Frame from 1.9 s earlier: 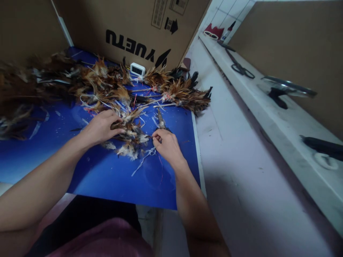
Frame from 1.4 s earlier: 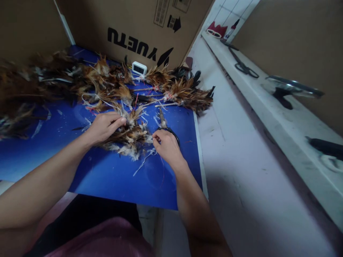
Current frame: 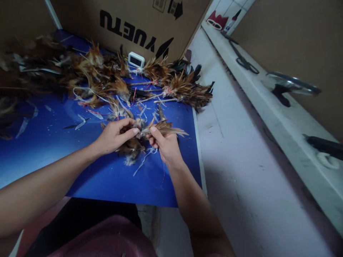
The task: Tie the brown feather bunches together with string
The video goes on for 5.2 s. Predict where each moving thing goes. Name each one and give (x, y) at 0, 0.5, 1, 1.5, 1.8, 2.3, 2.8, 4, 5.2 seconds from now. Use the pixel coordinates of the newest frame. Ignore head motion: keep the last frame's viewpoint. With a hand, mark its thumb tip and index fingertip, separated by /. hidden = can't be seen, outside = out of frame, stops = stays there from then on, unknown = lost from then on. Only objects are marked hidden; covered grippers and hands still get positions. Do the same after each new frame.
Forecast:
white string: (144, 133) (142, 134) (143, 132) (144, 134) (145, 135) (142, 140) (143, 140) (142, 140) (144, 136)
left hand: (139, 131)/(136, 132) (137, 135)/(136, 139) (136, 134)/(137, 133) (138, 137)/(136, 137) (138, 132)/(132, 139) (140, 137)/(141, 138) (139, 141)/(139, 142) (139, 131)/(134, 136) unknown
right hand: (151, 126)/(149, 132) (154, 124)/(147, 129) (156, 123)/(149, 126) (155, 124)/(149, 128) (164, 121)/(157, 126) (158, 122)/(152, 129) (156, 123)/(151, 130) (157, 126)/(151, 130) (162, 122)/(156, 128)

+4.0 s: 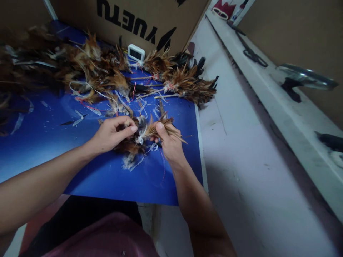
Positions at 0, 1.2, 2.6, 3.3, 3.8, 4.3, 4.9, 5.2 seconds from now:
light brown feather bunch: (158, 130) (161, 127) (160, 129) (153, 129) (151, 128) (153, 129) (154, 126) (156, 126)
white string: (141, 137) (143, 133) (142, 133) (141, 129) (140, 128) (142, 130) (145, 128) (145, 129)
right hand: (157, 122)/(151, 127) (163, 118)/(156, 124) (161, 119)/(155, 125) (154, 123)/(147, 126) (153, 123)/(149, 125) (147, 126)/(145, 129) (150, 125)/(152, 124) (152, 124)/(153, 126)

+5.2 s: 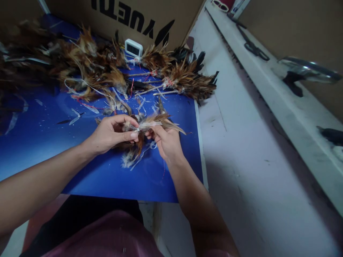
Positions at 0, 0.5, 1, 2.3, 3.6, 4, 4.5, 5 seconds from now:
light brown feather bunch: (154, 124) (154, 124) (154, 120) (128, 112) (123, 113) stops
white string: (144, 126) (140, 128) (139, 131) (138, 131) (133, 135) stops
left hand: (139, 135)/(137, 127) (138, 138)/(134, 131) (139, 138)/(135, 131) (139, 128)/(135, 125) (137, 126)/(131, 132) stops
right hand: (150, 122)/(151, 124) (148, 123)/(149, 125) (147, 124)/(146, 126) (141, 130)/(143, 130) (132, 139)/(139, 137) (132, 139)/(136, 137) (131, 140)/(138, 141) (132, 139)/(137, 140)

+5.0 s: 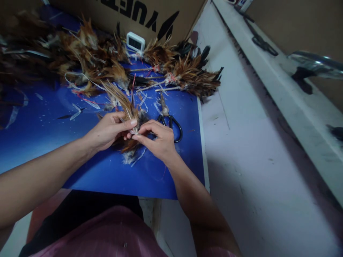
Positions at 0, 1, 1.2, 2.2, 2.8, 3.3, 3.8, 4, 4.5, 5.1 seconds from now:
light brown feather bunch: (125, 107) (127, 107) (126, 107) (124, 103) (118, 102) (112, 96) (120, 115) (112, 113) stops
white string: (135, 131) (135, 131) (136, 130) (133, 130) (134, 126) (147, 118) (148, 123) (145, 126) (141, 128) (142, 128)
left hand: (139, 123)/(134, 126) (139, 122)/(134, 122) (139, 120)/(133, 122) (138, 119)/(130, 127) (134, 114)/(130, 123) (129, 112)/(124, 110) (131, 118)/(131, 106) (138, 127)/(140, 119) (139, 126)/(138, 127) (141, 124)/(136, 124)
right hand: (134, 135)/(139, 136) (135, 134)/(140, 138) (137, 133)/(141, 137) (135, 135)/(139, 137) (132, 135)/(139, 123) (154, 117)/(153, 114) (148, 122)/(150, 118) (144, 124)/(147, 119) (143, 127)/(143, 120) (143, 129)/(143, 128)

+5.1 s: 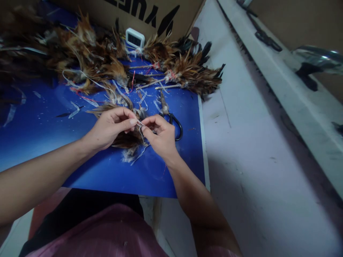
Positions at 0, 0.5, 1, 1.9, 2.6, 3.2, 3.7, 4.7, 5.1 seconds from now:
white string: (140, 126) (144, 135) (150, 122) (90, 71) (98, 74) (98, 74) hidden hidden hidden
dark brown feather bunch: hidden hidden (140, 79) (140, 79) (140, 79) (140, 79) (140, 79) (146, 76) (128, 77)
left hand: (140, 122)/(135, 122) (140, 123)/(134, 123) (141, 128)/(142, 127) (85, 77)/(82, 73) (122, 110)/(118, 102) (122, 108)/(126, 106) (98, 91)/(106, 86) (148, 81)/(154, 81) (118, 81)/(119, 80)
right hand: (142, 127)/(142, 126) (143, 132)/(145, 130) (157, 119)/(158, 120) (139, 134)/(139, 130) (146, 125)/(142, 126) (139, 133)/(131, 123) (137, 134)/(130, 129) stops

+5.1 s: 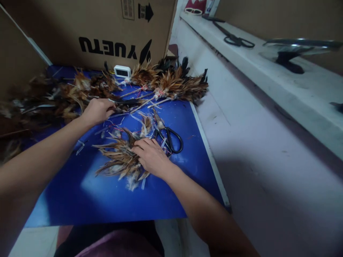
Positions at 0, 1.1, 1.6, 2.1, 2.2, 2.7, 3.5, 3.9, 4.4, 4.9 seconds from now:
dark brown feather bunch: (122, 106) (110, 148) (109, 154) (107, 152) (108, 152) (109, 151) (108, 153) (112, 155) stops
left hand: (114, 112)/(115, 110) (114, 148)/(115, 149) (113, 154)/(110, 161) (110, 153)/(106, 161) (110, 153)/(104, 162) (111, 151)/(104, 161) (110, 155)/(101, 165) (110, 157)/(106, 164) (107, 157)/(110, 160) (106, 158)/(105, 164)
right hand: (139, 155)/(132, 152) (118, 143)/(116, 142) (123, 153)/(116, 152) (116, 152)/(117, 146) (117, 153)/(118, 145) (125, 147)/(123, 146) (120, 149)/(114, 149) (124, 150)/(119, 154) (122, 153)/(116, 156) (125, 153)/(118, 156)

